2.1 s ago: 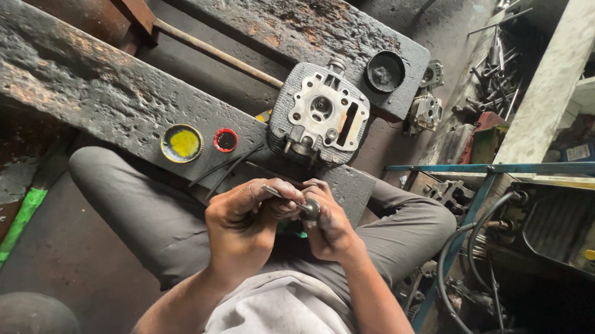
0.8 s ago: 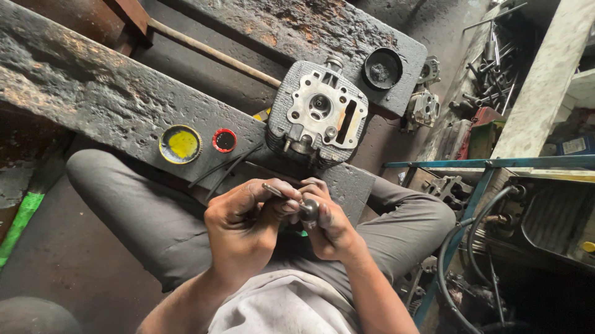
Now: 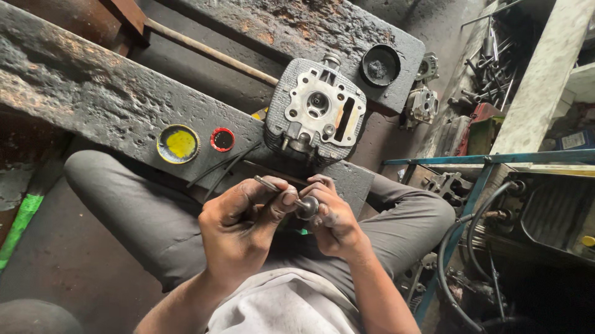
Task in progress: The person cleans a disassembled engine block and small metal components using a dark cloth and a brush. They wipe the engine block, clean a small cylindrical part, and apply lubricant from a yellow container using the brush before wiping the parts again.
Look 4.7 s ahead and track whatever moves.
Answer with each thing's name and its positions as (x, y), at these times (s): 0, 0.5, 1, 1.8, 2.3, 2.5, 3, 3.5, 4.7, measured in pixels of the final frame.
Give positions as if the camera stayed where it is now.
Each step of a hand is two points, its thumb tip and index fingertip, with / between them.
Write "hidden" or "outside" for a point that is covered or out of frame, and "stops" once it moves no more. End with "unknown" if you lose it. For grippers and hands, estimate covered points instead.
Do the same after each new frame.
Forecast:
metal engine valve: (294, 199) (298, 197) (260, 183) (119, 185) (117, 179) (118, 178) (149, 168) (238, 187) (253, 186)
left hand: (288, 196)/(284, 191) (296, 195)/(291, 190) (252, 179)/(248, 174) (113, 179)/(103, 186) (112, 174)/(101, 181) (113, 174)/(103, 177) (148, 165)/(140, 162) (235, 189)/(230, 174) (248, 188)/(248, 179)
right hand: (310, 208)/(303, 208) (316, 204)/(316, 199) (304, 217)/(290, 196) (251, 169)/(225, 133) (247, 166)/(219, 131) (250, 167)/(222, 133) (254, 198)/(231, 141) (290, 247)/(275, 184) (307, 235)/(282, 183)

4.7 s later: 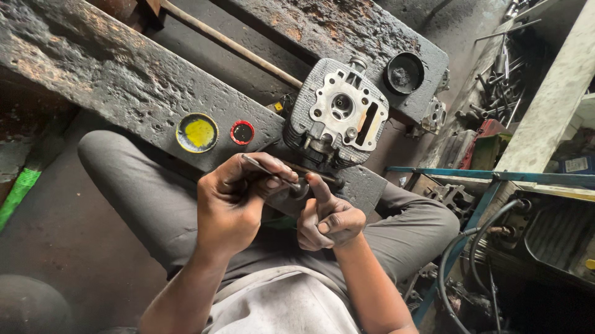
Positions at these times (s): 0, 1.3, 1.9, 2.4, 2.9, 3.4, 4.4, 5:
metal engine valve: (280, 177) (267, 167) (272, 167) (288, 174) (329, 199) (354, 196) (365, 97) (344, 104)
left hand: (274, 179)/(277, 170) (280, 164)/(267, 156) (286, 160)/(273, 157) (299, 172)/(287, 167) (319, 210)/(331, 199) (339, 223)/(347, 209) (101, 142)/(90, 132) (104, 141)/(92, 128)
right hand: (327, 231)/(309, 176) (330, 214)/(342, 200) (343, 219)/(351, 200) (350, 219)/(350, 209) (355, 221)/(352, 194) (363, 211)/(374, 183) (360, 98)/(372, 90) (375, 137)/(371, 105)

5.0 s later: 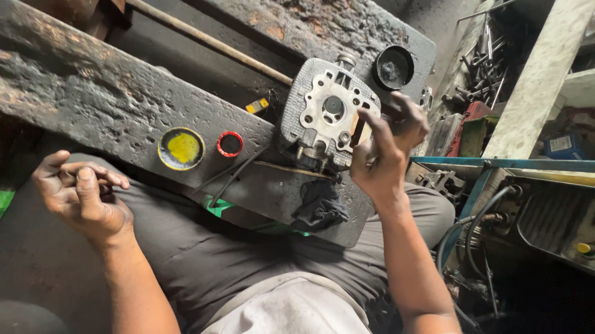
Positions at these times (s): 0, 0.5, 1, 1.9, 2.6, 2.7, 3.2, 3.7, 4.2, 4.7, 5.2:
dark cloth: (319, 204) (313, 204) (314, 207) (308, 205) (314, 209) (311, 212) (307, 207) (307, 207) (356, 192) (344, 188) (349, 179)
left hand: (85, 171)/(71, 158) (194, 181)/(182, 170) (308, 235)/(310, 206) (309, 212)/(308, 201) (310, 203)/(314, 197) (312, 208)/(316, 196) (322, 220)/(317, 199) (306, 191)/(303, 188) (352, 233)/(343, 194) (337, 217)/(335, 188) (361, 216)/(334, 166)
right hand: (369, 142)/(363, 111) (314, 223)/(311, 202) (327, 221)/(328, 207) (326, 221)/(327, 200) (332, 213)/(334, 203) (327, 217)/(327, 198) (323, 217)/(318, 204) (321, 216)/(315, 210) (372, 171)/(371, 153) (351, 132)/(362, 94) (355, 176)/(360, 181)

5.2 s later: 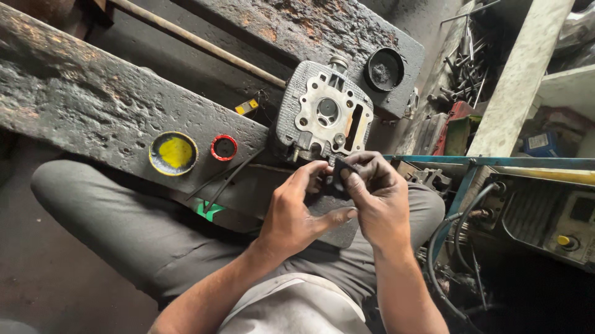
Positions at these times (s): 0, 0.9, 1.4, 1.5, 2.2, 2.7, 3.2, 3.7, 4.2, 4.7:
dark cloth: (340, 176) (364, 198) (355, 198) (336, 193) (366, 196) (321, 193) (311, 188) (309, 179) (328, 177) (325, 171)
left hand: (355, 215)/(327, 165) (351, 166)/(353, 160) (327, 191)/(331, 182) (324, 170)/(329, 161) (313, 193)/(313, 192) (319, 174)/(323, 172) (306, 173)/(301, 179) (313, 186)/(305, 166) (315, 170)/(316, 165) (310, 154)/(290, 161)
right hand: (347, 174)/(353, 179) (398, 204)/(397, 190) (407, 186)/(393, 169) (372, 191)/(367, 176) (424, 187)/(430, 191) (358, 196)/(362, 162) (324, 206)/(320, 174) (327, 188)/(318, 181) (361, 175)/(352, 171) (326, 130)/(327, 119)

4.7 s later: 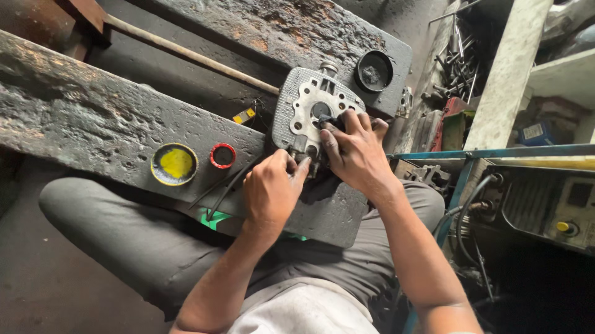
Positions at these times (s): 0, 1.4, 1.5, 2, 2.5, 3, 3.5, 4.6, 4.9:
dark cloth: (324, 176) (322, 182) (323, 114) (334, 178) (336, 172) (325, 182) (327, 183) (326, 187) (367, 192)
left hand: (309, 161)/(290, 169) (301, 159)/(288, 167) (298, 156)/(286, 166) (300, 158)/(287, 170) (301, 158)/(288, 168) (300, 156)/(287, 169) (301, 156)/(289, 171) (305, 158)/(288, 168) (304, 202)/(288, 187)
right hand: (324, 137)/(323, 126) (320, 126)/(321, 126) (317, 129)/(318, 129) (347, 130)/(343, 114) (338, 132)/(334, 122) (334, 136)/(328, 115) (326, 141)/(322, 126) (335, 125)/(338, 115) (385, 168)/(386, 162)

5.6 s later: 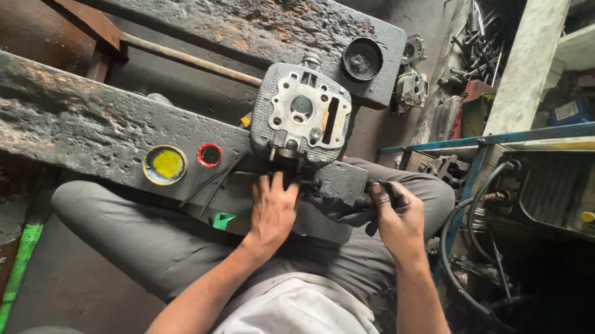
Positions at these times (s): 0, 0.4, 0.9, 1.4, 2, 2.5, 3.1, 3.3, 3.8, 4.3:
dark cloth: (358, 210) (346, 210) (321, 225) (316, 230) (318, 228) (315, 233) (311, 228) (304, 235) (299, 197) (300, 208)
thin stick with suction cup tip: (277, 178) (288, 198) (274, 213) (273, 229) (267, 210) (252, 211) (257, 223) (253, 231) (274, 226) (329, 181)
left hand: (291, 193)/(297, 178) (291, 209)/(303, 195) (288, 217)/(297, 204) (288, 220)/(290, 237) (283, 217)/(278, 208) (284, 232)/(291, 221) (273, 240)/(289, 223) (270, 247)/(286, 232) (265, 212)/(282, 205) (298, 178)/(308, 177)
right hand: (374, 187)/(367, 190) (354, 221)/(345, 212) (334, 242)/(318, 224) (333, 253)/(313, 234) (331, 242)/(314, 214) (328, 228)/(315, 215) (322, 235)/(314, 224) (316, 247)/(307, 233) (304, 215)/(296, 197) (316, 175)/(312, 159)

